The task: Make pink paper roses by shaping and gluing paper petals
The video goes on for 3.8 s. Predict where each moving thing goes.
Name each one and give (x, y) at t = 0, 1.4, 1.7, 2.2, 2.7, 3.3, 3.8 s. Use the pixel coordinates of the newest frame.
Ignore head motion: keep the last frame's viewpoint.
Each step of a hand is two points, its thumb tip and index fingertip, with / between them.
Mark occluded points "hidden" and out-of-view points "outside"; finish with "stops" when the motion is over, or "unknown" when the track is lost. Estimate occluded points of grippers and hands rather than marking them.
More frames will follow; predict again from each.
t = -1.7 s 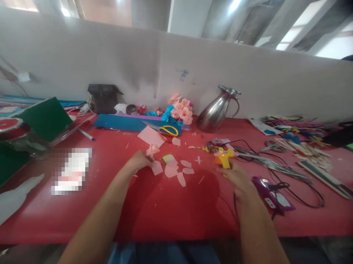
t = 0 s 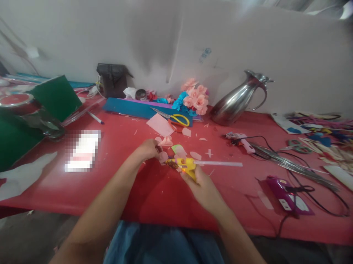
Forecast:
yellow hot glue gun: (187, 165) (187, 163) (189, 162) (191, 161) (190, 162) (224, 149) (239, 150)
left hand: (160, 158)/(160, 154) (159, 158)/(160, 154) (159, 158)/(159, 154) (158, 158)/(160, 154) (158, 158)/(160, 154) (162, 157)/(161, 153) (172, 149)/(171, 150)
right hand: (184, 173)/(184, 163) (184, 170)/(184, 163) (186, 170)/(187, 162) (188, 169)/(189, 162) (187, 168)/(188, 164) (216, 151)/(215, 154) (204, 146)/(201, 145)

